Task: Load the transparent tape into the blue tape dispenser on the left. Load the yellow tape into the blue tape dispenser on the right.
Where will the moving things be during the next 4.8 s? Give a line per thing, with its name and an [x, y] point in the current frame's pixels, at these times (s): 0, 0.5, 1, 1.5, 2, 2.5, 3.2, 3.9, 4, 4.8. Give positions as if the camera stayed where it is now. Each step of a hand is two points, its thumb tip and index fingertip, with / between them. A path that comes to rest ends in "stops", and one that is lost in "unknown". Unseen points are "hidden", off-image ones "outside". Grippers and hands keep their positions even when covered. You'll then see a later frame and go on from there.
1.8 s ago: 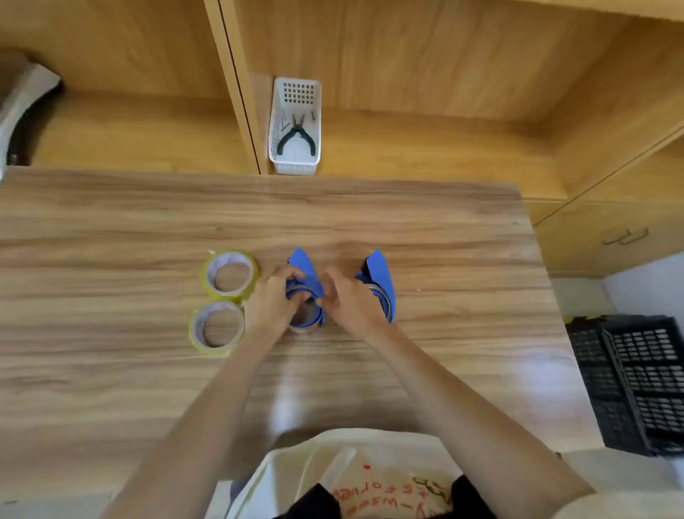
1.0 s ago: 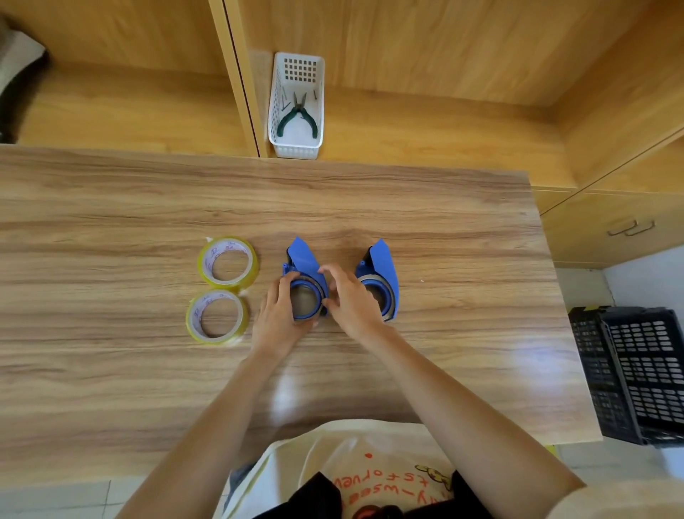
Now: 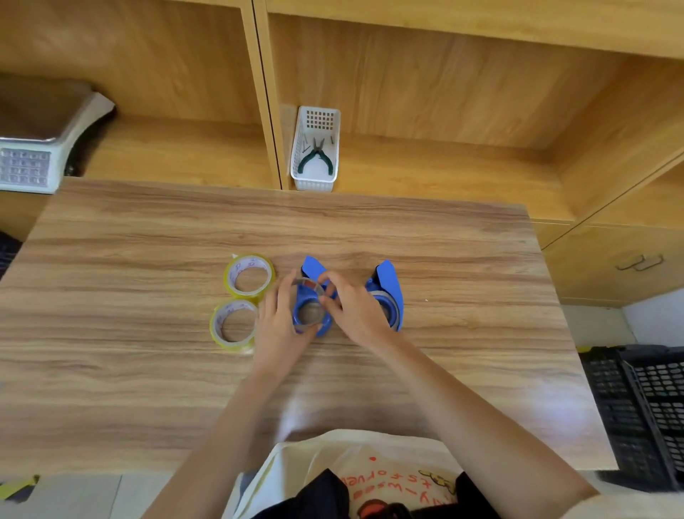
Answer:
nearly empty clear tape roll: [308, 303] [266, 359] [263, 389] [258, 387] stops
whitish thin tape roll: [384, 309] [384, 309] [384, 309] [384, 309] [378, 314] [378, 315] [386, 310] [301, 337] [280, 352] [258, 387]
left hand: [318, 327]/[292, 274] [290, 377]/[255, 331] [287, 410]/[256, 357] [308, 379]/[286, 328] [382, 333]/[368, 278] [384, 336]/[371, 285] [393, 337]/[383, 281] [312, 371]/[286, 312] [292, 387]/[265, 327] [267, 411]/[238, 352]
right hand: [320, 298]/[318, 283] [283, 348]/[277, 329] [289, 370]/[267, 357] [338, 310]/[322, 314] [394, 317]/[397, 294] [407, 314]/[399, 296] [424, 299]/[411, 298] [330, 322]/[317, 313] [315, 339]/[296, 326] [288, 361]/[265, 350]

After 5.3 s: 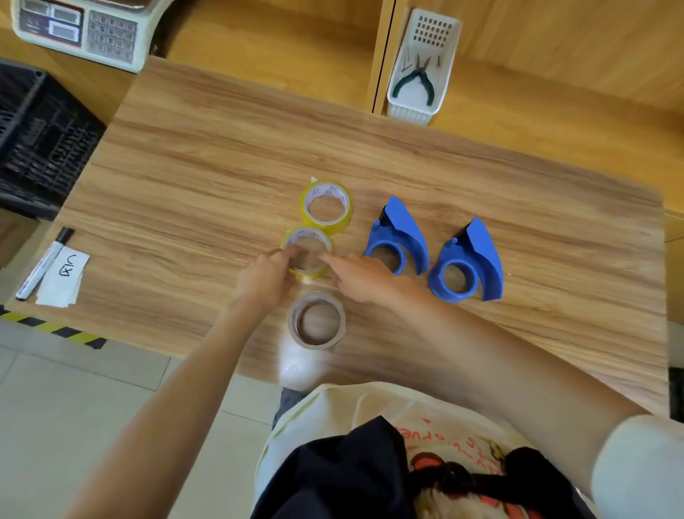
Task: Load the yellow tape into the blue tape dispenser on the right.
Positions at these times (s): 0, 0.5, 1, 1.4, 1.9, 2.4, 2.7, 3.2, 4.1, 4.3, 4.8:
yellowish tape roll: [307, 251] [311, 254] [349, 233] [395, 246] [392, 257] [388, 259] stops
left hand: [288, 276]/[299, 250] [294, 278]/[299, 265] [330, 268]/[334, 252] [374, 279]/[381, 266] [374, 297]/[377, 284] [383, 285]/[381, 271] [387, 287]/[382, 267] [371, 278]/[382, 266] [377, 282]/[384, 263] [381, 255]/[378, 238] [311, 236]/[322, 218]
right hand: [339, 273]/[313, 249] [351, 269]/[324, 256] [404, 240]/[368, 236] [446, 256]/[418, 251] [443, 272]/[414, 251] [430, 275]/[411, 262] [426, 273]/[408, 258] [441, 262]/[430, 252] [441, 256]/[425, 254] [426, 240]/[414, 230] [364, 219]/[341, 201]

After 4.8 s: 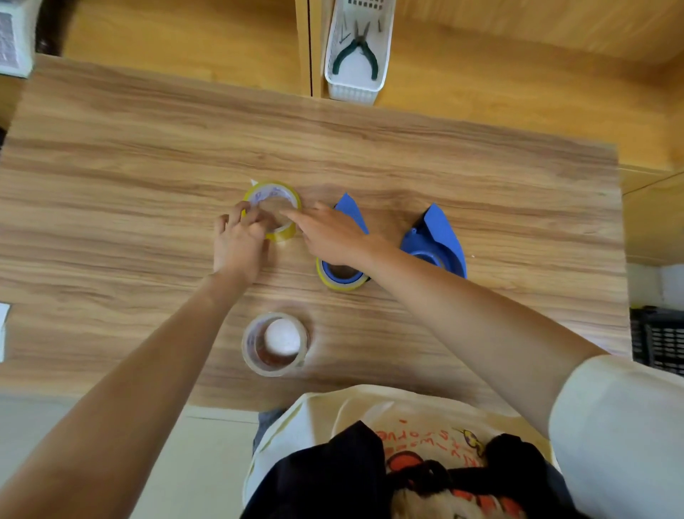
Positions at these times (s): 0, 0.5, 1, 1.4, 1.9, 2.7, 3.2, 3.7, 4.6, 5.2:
blue tape dispenser: [347, 219] [347, 219] [347, 219] [347, 219] [347, 219] [347, 219] [347, 219] [347, 219] [354, 234] [345, 233]
blue tape dispenser: [434, 244] [434, 244] [434, 244] [434, 244] [434, 244] [434, 244] [444, 241] [445, 247] [448, 272] [448, 272]
yellow tape roll: [273, 210] [274, 211] [325, 206] [404, 230] [443, 265] [419, 269] [419, 270] [420, 269] [418, 278] [418, 278]
left hand: [260, 247]/[270, 225] [261, 245]/[271, 223] [321, 244]/[324, 226] [395, 270]/[403, 244] [417, 301]/[439, 282] [398, 311]/[421, 282] [414, 304]/[435, 275] [399, 294]/[417, 278] [348, 251]/[345, 224] [328, 257]/[325, 233]
right hand: [313, 224]/[286, 206] [313, 234]/[288, 222] [369, 225]/[345, 219] [449, 255]/[424, 242] [492, 274]/[468, 278] [460, 274]/[442, 271] [462, 263]/[446, 254] [462, 271]/[458, 264] [378, 245]/[384, 220] [357, 253]/[369, 216]

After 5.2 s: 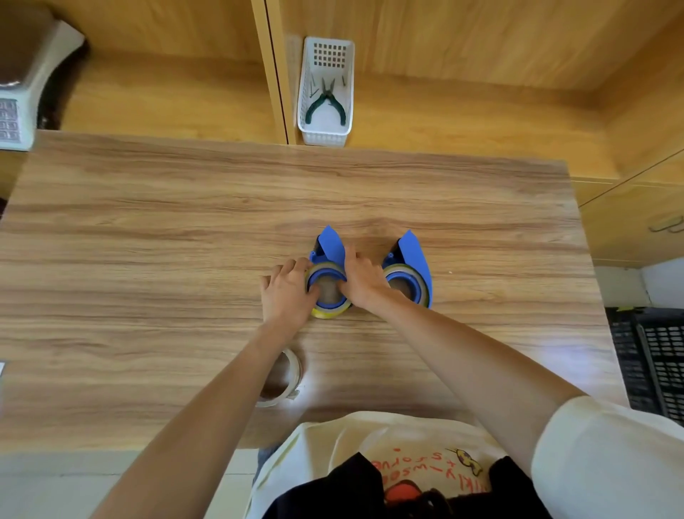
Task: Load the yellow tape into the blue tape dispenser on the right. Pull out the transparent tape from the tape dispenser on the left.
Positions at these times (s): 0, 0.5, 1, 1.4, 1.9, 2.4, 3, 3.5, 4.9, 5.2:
blue tape dispenser: [328, 262] [354, 224] [367, 243] [375, 250] [353, 260] [355, 260] [359, 260] [366, 261] [368, 276] [367, 274]
yellowish tape roll: [327, 290] [340, 255] [353, 277] [361, 283] [353, 296] [355, 296] [358, 298] [367, 298] [364, 311] [364, 311]
left hand: [313, 285]/[308, 263] [332, 262]/[336, 255] [358, 294]/[366, 274] [377, 301]/[376, 298] [362, 279]/[364, 295] [364, 282]/[365, 298] [371, 282]/[368, 299] [383, 302]/[374, 297] [384, 310]/[378, 307] [383, 280]/[378, 297]
right hand: [340, 279]/[349, 244] [346, 255]/[360, 234] [381, 266]/[363, 249] [391, 230]/[381, 239] [371, 254]/[370, 227] [380, 265]/[374, 258] [376, 266]/[383, 263] [386, 254]/[385, 260] stops

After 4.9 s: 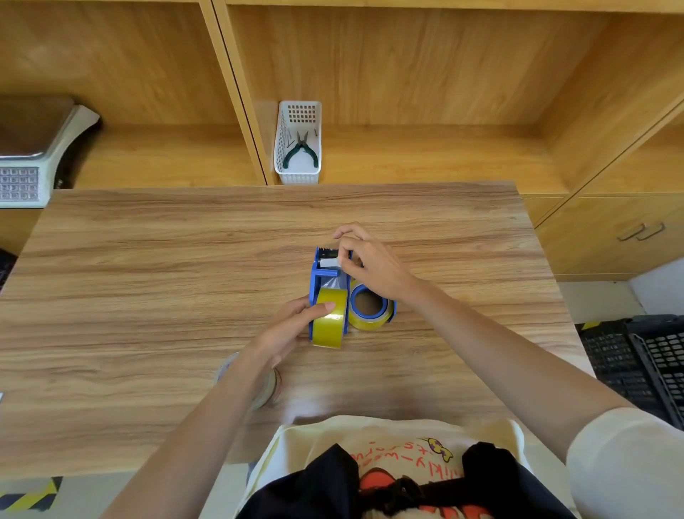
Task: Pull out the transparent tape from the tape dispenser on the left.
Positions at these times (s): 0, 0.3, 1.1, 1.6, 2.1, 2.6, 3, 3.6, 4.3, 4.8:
blue tape dispenser: [328, 281] [329, 281] [340, 288] [343, 290] [341, 285] [331, 272] [319, 260] [299, 263] [285, 271] [288, 273]
yellowish tape roll: [330, 317] [331, 317] [339, 324] [340, 327] [336, 323] [329, 307] [321, 293] [295, 288] [280, 293] [281, 296]
left hand: [340, 307]/[340, 309] [340, 282]/[341, 301] [348, 301]/[350, 310] [344, 324]/[349, 315] [345, 322]/[349, 314] [336, 306]/[337, 303] [321, 286]/[328, 287] [297, 293]/[284, 270] [273, 301]/[269, 271] [276, 301]/[270, 267]
right hand: [341, 258]/[346, 265] [342, 258]/[345, 264] [352, 241]/[352, 247] [368, 228]/[367, 238] [362, 255]/[358, 262] [352, 249]/[342, 254] [329, 251]/[325, 243] [293, 248]/[311, 250] [276, 262]/[295, 264] [297, 266]/[305, 273]

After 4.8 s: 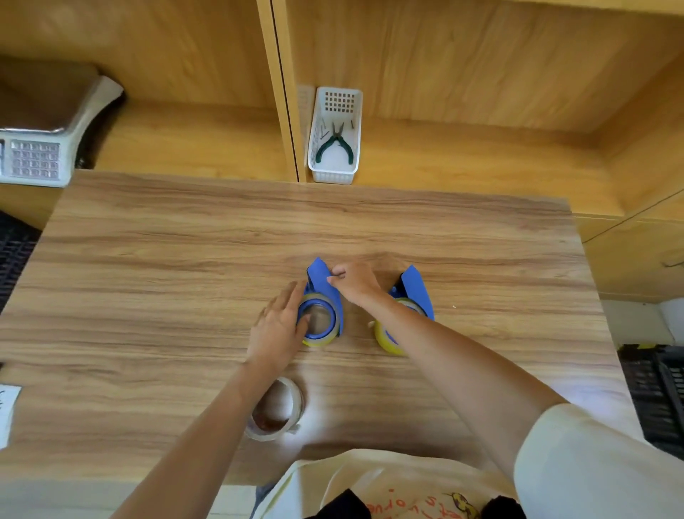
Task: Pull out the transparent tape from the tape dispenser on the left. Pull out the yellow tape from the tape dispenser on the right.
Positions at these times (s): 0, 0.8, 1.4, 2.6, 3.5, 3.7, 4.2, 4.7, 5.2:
blue tape dispenser: [413, 296] [405, 298] [383, 274] [364, 294] [356, 292] [354, 291] [351, 292] [351, 290] [358, 291]
yellow tape roll: [399, 327] [398, 326] [371, 302] [361, 333] [351, 332] [348, 333] [344, 334] [348, 331] [358, 328]
left hand: [305, 317]/[302, 279] [355, 316]/[374, 301] [382, 315]/[379, 301] [376, 349]/[380, 340] [367, 317]/[372, 332] [360, 308]/[372, 329] [357, 312]/[359, 339] [362, 310]/[348, 321] [371, 320]/[380, 325]
right hand: [328, 278]/[336, 285] [421, 320]/[405, 274] [383, 309]/[408, 249] [377, 269]/[377, 270] [367, 271]/[370, 268] [365, 272]/[369, 270] [369, 282]/[369, 270] [354, 292]/[362, 291] [371, 276]/[375, 280]

